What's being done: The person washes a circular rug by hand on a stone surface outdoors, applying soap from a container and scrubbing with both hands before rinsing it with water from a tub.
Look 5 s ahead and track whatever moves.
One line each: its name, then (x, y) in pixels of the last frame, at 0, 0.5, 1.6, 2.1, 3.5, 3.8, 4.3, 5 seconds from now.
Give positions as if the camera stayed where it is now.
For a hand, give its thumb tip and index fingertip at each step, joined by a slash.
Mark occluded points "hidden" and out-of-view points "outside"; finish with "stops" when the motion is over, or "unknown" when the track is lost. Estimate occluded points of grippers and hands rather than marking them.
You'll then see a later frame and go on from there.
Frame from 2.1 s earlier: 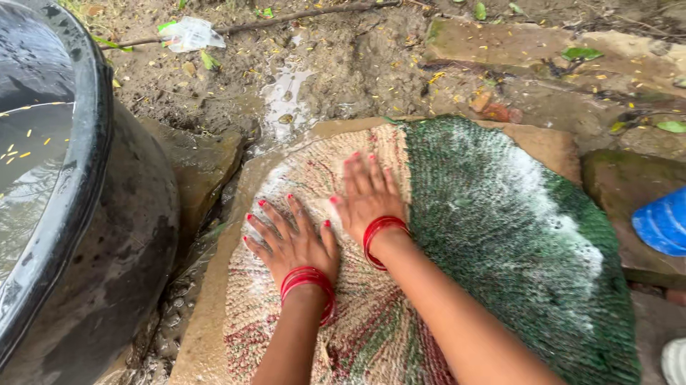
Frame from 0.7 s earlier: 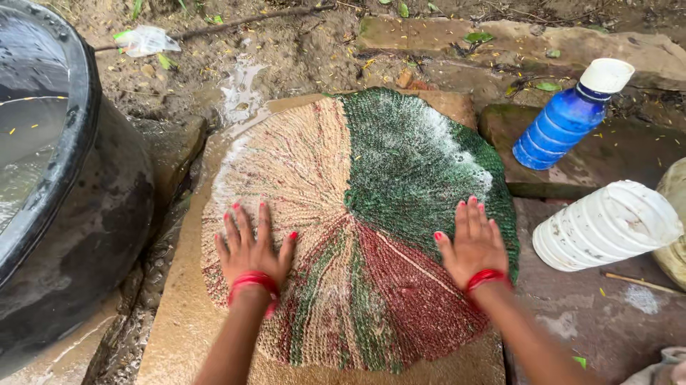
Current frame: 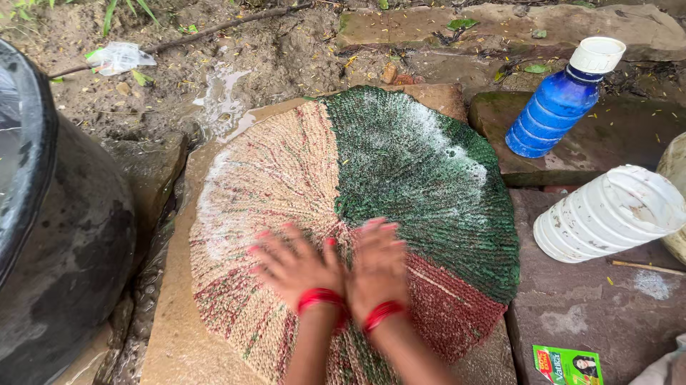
left hand: (325, 236)/(292, 214) (259, 198)/(203, 193) (260, 188)/(223, 171) (256, 187)/(216, 172) (261, 189)/(222, 172) (283, 198)/(248, 177) (280, 241)/(243, 219) (359, 258)/(329, 225)
right hand: (355, 270)/(378, 224) (392, 181)/(444, 166) (394, 143)/(420, 121) (316, 189)/(309, 160) (320, 148)/(314, 122) (328, 184)/(347, 154) (428, 213)/(458, 184) (367, 264)/(400, 228)

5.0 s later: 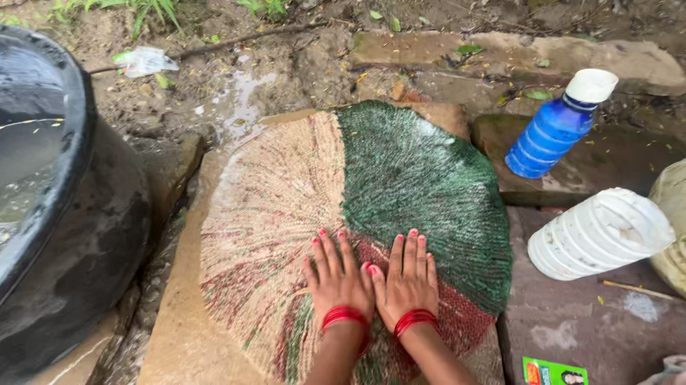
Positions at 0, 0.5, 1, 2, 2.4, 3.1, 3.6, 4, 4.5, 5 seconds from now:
left hand: (366, 262)/(338, 229) (324, 248)/(280, 227) (312, 250)/(274, 225) (299, 193)/(270, 167) (303, 190)/(267, 164) (296, 195)/(267, 165) (295, 183)/(263, 163) (297, 183)/(265, 161) (294, 187)/(261, 164) (311, 234)/(276, 196)
right hand: (372, 269)/(406, 235) (379, 264)/(418, 234) (403, 251)/(440, 219) (345, 211)/(363, 173) (337, 173)/(371, 149) (289, 172)/(310, 144) (302, 147)/(338, 115) (345, 138)/(351, 110) (338, 146)/(348, 120) (326, 209)/(346, 176)

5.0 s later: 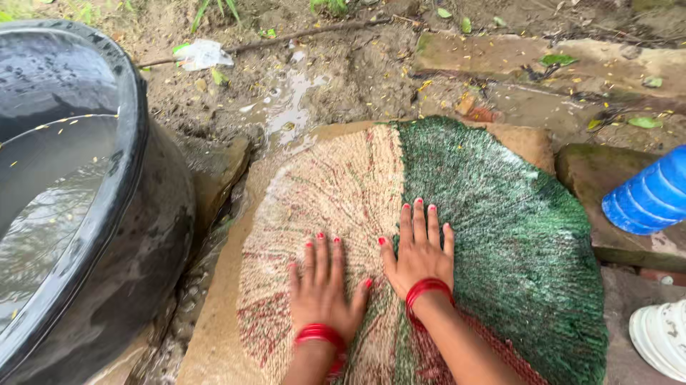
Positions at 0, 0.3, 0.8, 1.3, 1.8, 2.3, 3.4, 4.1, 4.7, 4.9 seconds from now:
left hand: (369, 272)/(334, 224) (329, 213)/(304, 174) (328, 232)/(299, 196) (330, 271)/(301, 232) (318, 187)/(285, 163) (317, 190)/(297, 164) (345, 257)/(318, 224) (347, 242)/(314, 214) (323, 192)/(291, 169) (353, 269)/(320, 237)
right hand: (385, 240)/(410, 203) (385, 242)/(408, 205) (382, 236)/(406, 201) (379, 239)/(404, 205) (377, 241)/(406, 207) (360, 260)/(363, 213) (364, 250)/(364, 212) stops

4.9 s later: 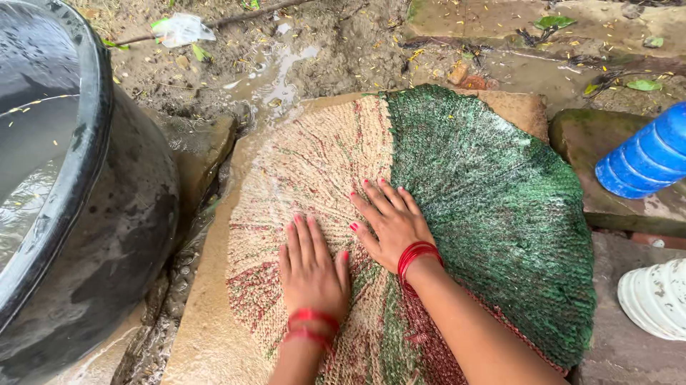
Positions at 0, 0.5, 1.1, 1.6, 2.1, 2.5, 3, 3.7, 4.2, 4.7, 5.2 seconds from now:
left hand: (343, 247)/(308, 215) (309, 148)/(278, 125) (313, 170)/(281, 143) (343, 262)/(308, 226) (321, 175)/(289, 152) (331, 199)/(299, 170) (353, 260)/(321, 223) (344, 241)/(311, 206) (327, 154)/(292, 130) (359, 242)/(330, 205) (353, 237)/(323, 206)
right hand: (359, 225)/(355, 191) (357, 222)/(355, 187) (355, 223)/(354, 188) (356, 226)/(352, 189) (354, 227)/(358, 191) (354, 223)/(354, 187) (356, 225)/(355, 189) (355, 228)/(354, 191) (348, 227)/(353, 191) (392, 230)/(403, 190) (381, 233)/(406, 191)

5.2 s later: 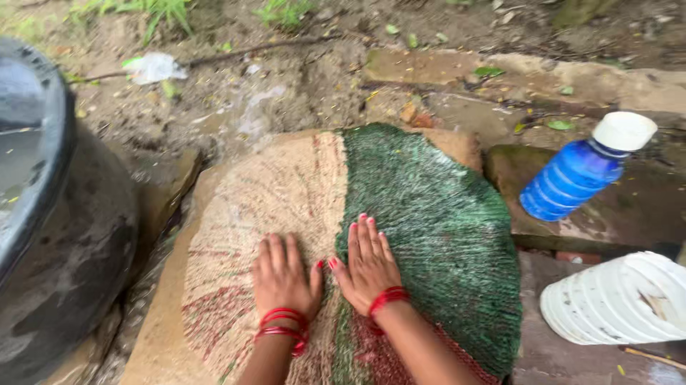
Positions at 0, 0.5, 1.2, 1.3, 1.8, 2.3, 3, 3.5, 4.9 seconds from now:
left hand: (313, 260)/(285, 231) (305, 245)/(281, 210) (303, 243)/(278, 209) (301, 243)/(275, 210) (303, 237)/(267, 205) (314, 271)/(282, 232) (299, 254)/(284, 216) (297, 203)/(287, 172) (264, 175)/(232, 152)
right hand: (340, 256)/(362, 215) (317, 254)/(351, 215) (303, 222)/(314, 185) (360, 204)/(376, 166) (290, 197)/(297, 162) (398, 277)/(422, 245) (347, 253)/(368, 216) (331, 205)/(360, 169) (325, 211)/(357, 167)

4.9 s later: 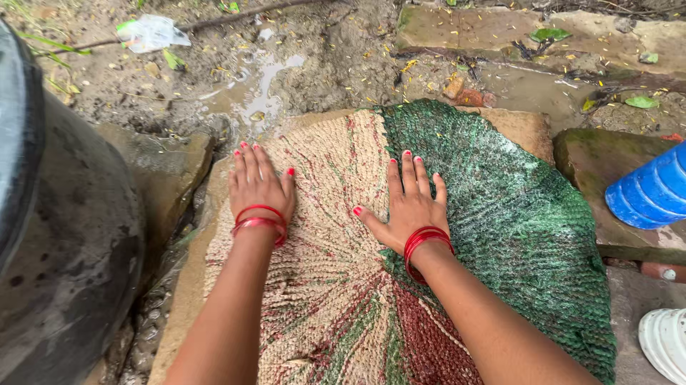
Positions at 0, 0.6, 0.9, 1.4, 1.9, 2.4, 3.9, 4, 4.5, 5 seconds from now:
white ribbed plastic container: (666, 343) (666, 343) (666, 343) outside (464, 278) (44, 174) (25, 7) (131, 24) (350, 146) (550, 189)
left hand: (290, 171)/(253, 145) (299, 184)/(262, 162) (320, 229)/(285, 200) (379, 286)/(335, 247) (385, 224)/(429, 228) outside/(72, 86) (119, 102)/outside (200, 105)/outside (392, 163)/(338, 25) (404, 195)/(402, 205)
right hand: (362, 212)/(397, 160) (362, 213)/(398, 163) (372, 210)/(394, 165) outside (529, 225)/(470, 223) (97, 30)/(82, 24) (261, 2)/(248, 12) (329, 39)/(309, 44) (360, 198)/(369, 93) (521, 192)/(439, 161)

